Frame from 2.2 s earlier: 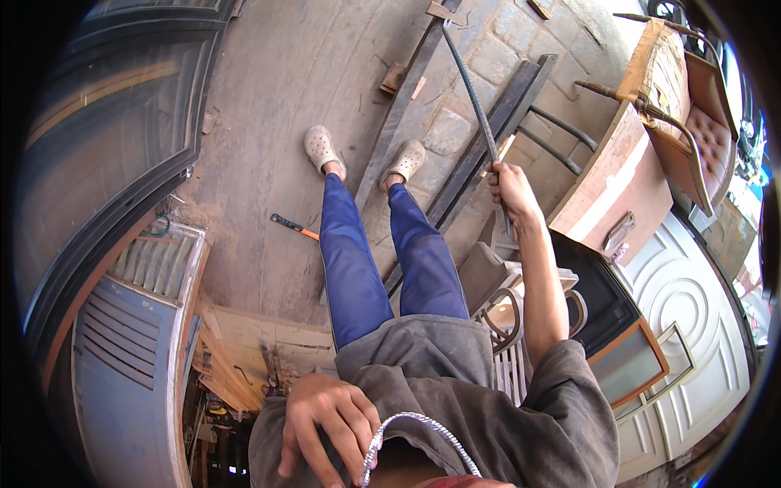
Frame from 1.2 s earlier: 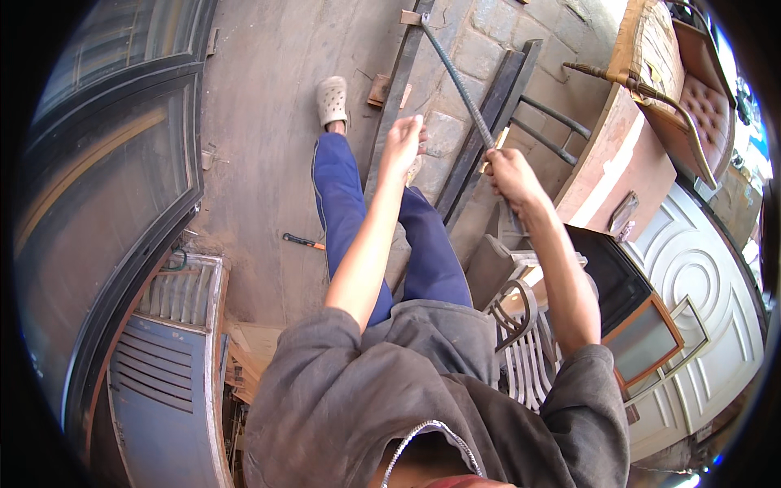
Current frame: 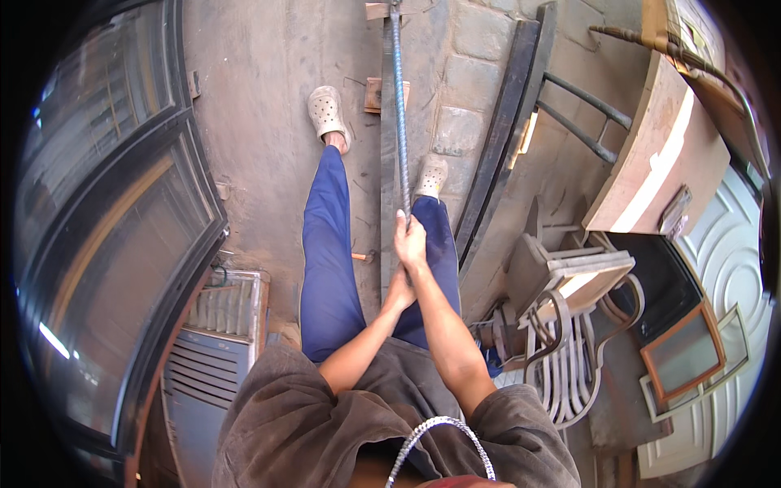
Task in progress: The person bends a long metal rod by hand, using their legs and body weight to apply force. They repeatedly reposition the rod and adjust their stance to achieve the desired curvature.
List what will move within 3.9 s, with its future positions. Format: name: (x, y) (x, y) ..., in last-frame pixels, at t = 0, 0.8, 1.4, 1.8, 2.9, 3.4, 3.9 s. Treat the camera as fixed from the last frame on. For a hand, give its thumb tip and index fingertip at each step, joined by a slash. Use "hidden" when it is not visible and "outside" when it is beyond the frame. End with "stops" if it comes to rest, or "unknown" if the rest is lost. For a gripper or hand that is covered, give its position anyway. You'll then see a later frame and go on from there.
blue rebar crowbar: (402, 146) (413, 129) (416, 125) (414, 122) (403, 116) (396, 120) (408, 136)
left hand: (423, 276)/(413, 256) (424, 246)/(419, 249) (414, 226)/(409, 224) (409, 207)/(405, 206) (397, 182)/(372, 176) (391, 191)/(384, 188) (417, 227)/(408, 219)
right hand: (401, 212)/(401, 220) (406, 203)/(411, 208) (400, 189)/(415, 189) (398, 178)/(408, 178) (390, 133)/(403, 130) (385, 132)/(388, 132) (403, 99)/(404, 110)

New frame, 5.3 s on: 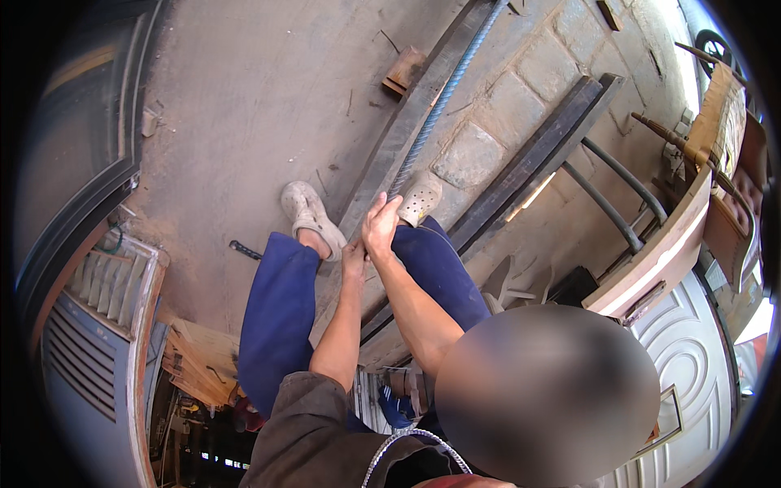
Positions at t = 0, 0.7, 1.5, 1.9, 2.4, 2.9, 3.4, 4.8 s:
blue rebar crowbar: (434, 116) (467, 138) (462, 139) (436, 130) (415, 104) (414, 96) (408, 109) (469, 94)
left hand: (363, 234)/(371, 239) (389, 74)/(366, 64) (467, 3)/outside outside outside (357, 223)/(346, 176) (359, 209)/(350, 203) (395, 279)/(380, 271)
right hand: (382, 192)/(387, 201) (436, 255)/(432, 271) (451, 280)/(449, 290) (404, 254)/(404, 265) (374, 208)/(375, 218) (375, 179)/(378, 194) (386, 134)/(393, 141) (474, 68)/(460, 93)

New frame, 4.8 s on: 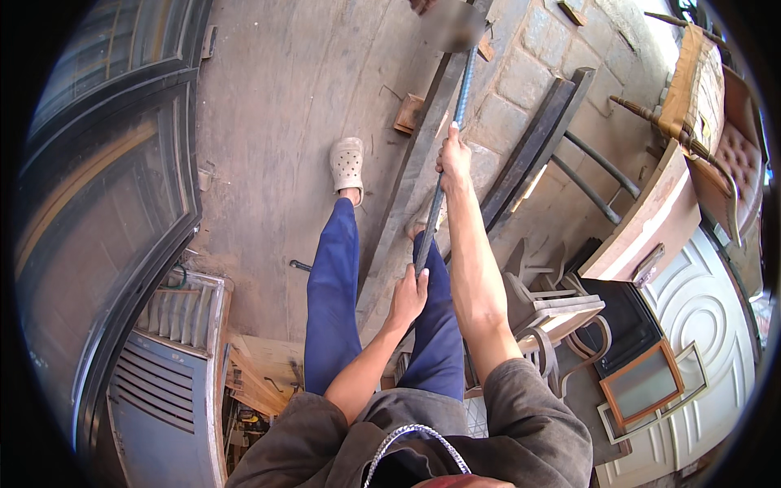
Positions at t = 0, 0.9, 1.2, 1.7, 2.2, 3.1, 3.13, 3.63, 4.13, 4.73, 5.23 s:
blue rebar crowbar: (453, 144) (453, 137) (502, 139) (521, 160) (428, 52) (341, 18) (339, 20) (367, 14) (370, 14) (377, 7) (556, 4)
small wooden block: (484, 49) (484, 49) (484, 49) (484, 49) (484, 49) (481, 59) (478, 60) (525, 19) outside outside outside
left hand: (425, 272)/(414, 269) (442, 285)/(425, 280) (484, 292)/(467, 283) (535, 332)/(517, 333) (448, 240)/(416, 242) (323, 63)/(331, 105) (328, 63)/(334, 106) (374, 100)/(378, 115) (384, 95)/(380, 114) (399, 102)/(389, 118) (688, 156)/(636, 131)
right hand: (453, 124)/(446, 144) (451, 85)/(445, 99) (502, 84)/(497, 96) (502, 133)/(491, 146) (430, 37)/(419, 52) (491, 77)/(492, 64) (489, 77)/(491, 65) (509, 24)/(517, 39) outside outside outside

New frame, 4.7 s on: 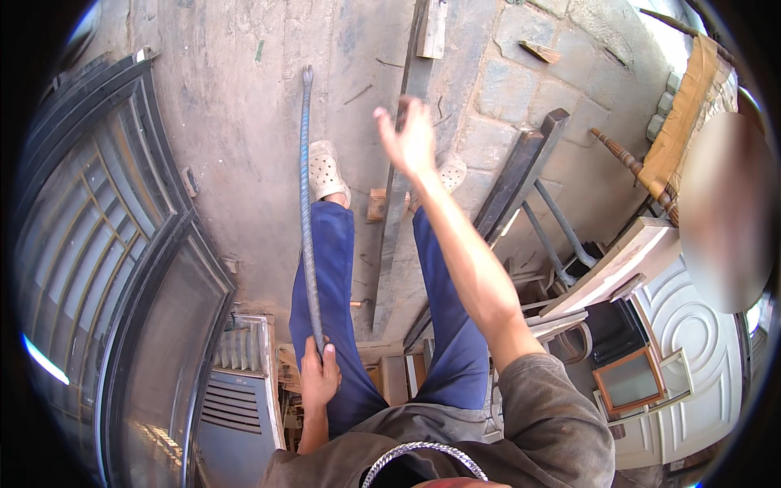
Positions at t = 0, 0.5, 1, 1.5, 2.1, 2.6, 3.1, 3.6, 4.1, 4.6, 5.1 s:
blue rebar crowbar: (305, 213) (438, 242) (498, 225) (448, 207) (433, 177) (406, 149) (401, 176) (460, 199) (339, 320) (481, 260) (546, 193)
left hand: (332, 346)/(332, 346) (439, 432)/(437, 396) (519, 431)/(519, 381) (457, 335)/(450, 319) (436, 318)/(428, 316) (407, 279)/(407, 279) (401, 276)/(392, 277) (411, 317)/(403, 315) (388, 433)/(382, 441) (479, 416)/(492, 416) (595, 401)/(611, 391)
right hand: (382, 112)/(411, 100) (431, 166)/(447, 139) (466, 116)/(468, 90) (437, 183)/(441, 175) (420, 274)/(428, 275) (398, 250)/(408, 251) (390, 182)/(391, 185) (464, 181)/(448, 204) (337, 314)/(335, 332) (466, 173)/(448, 183) (487, 109)/(470, 124)

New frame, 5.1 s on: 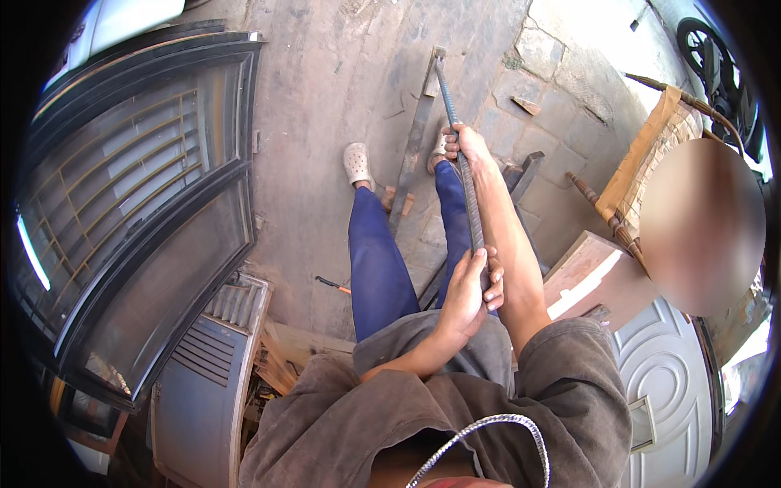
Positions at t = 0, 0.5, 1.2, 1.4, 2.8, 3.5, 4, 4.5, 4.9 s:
blue rebar crowbar: (461, 152) (434, 170) (421, 163) (417, 166) (419, 189) (419, 206) (421, 186) stops
left hand: (481, 250)/(495, 253) (436, 275)/(430, 278) (419, 255)/(413, 261) (418, 259)/(411, 264) (416, 265)/(410, 262) (412, 290)/(410, 281) (428, 267)/(426, 265) stops
right hand: (454, 124)/(444, 131) (433, 158)/(434, 164) (418, 151)/(424, 157) (414, 155)/(421, 161) (411, 206)/(417, 213) (416, 228)/(418, 230) (424, 195)/(427, 203) (417, 204)/(424, 212) (417, 204)/(425, 212)

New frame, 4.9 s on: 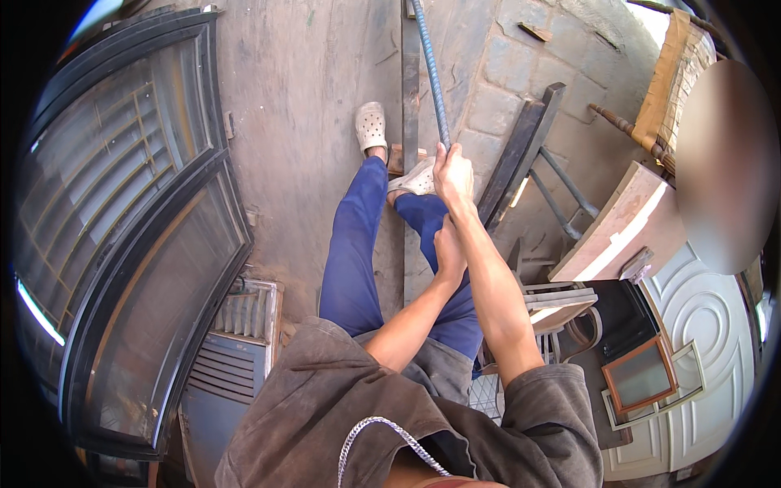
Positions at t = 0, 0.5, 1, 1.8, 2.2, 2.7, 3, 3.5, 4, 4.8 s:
blue rebar crowbar: (443, 128) (433, 125) (418, 116) (439, 153) (382, 211) (358, 206) (338, 182) (345, 190) (307, 191) (288, 168)
long dark wooden beam: (410, 112) (410, 112) (410, 112) (410, 112) (410, 112) (410, 112) (410, 112) (410, 112) (410, 112) (421, 184)
left hand: (470, 222)/(461, 220) (452, 217)/(440, 217) (432, 204)/(426, 206) (393, 265)/(387, 266) (366, 323)/(369, 334) (358, 283)/(367, 296) (338, 246)/(346, 259) (352, 251)/(352, 268) (296, 250)/(291, 261) (287, 255)/(286, 257)
right hand: (441, 145)/(452, 156) (427, 150)/(437, 156) (416, 149)/(425, 153) (413, 190)/(403, 210) (370, 248)/(362, 266) (364, 240)/(363, 240) (407, 226)/(406, 228) (508, 193)/(505, 198) (481, 290)/(482, 289) (396, 205)/(418, 197)

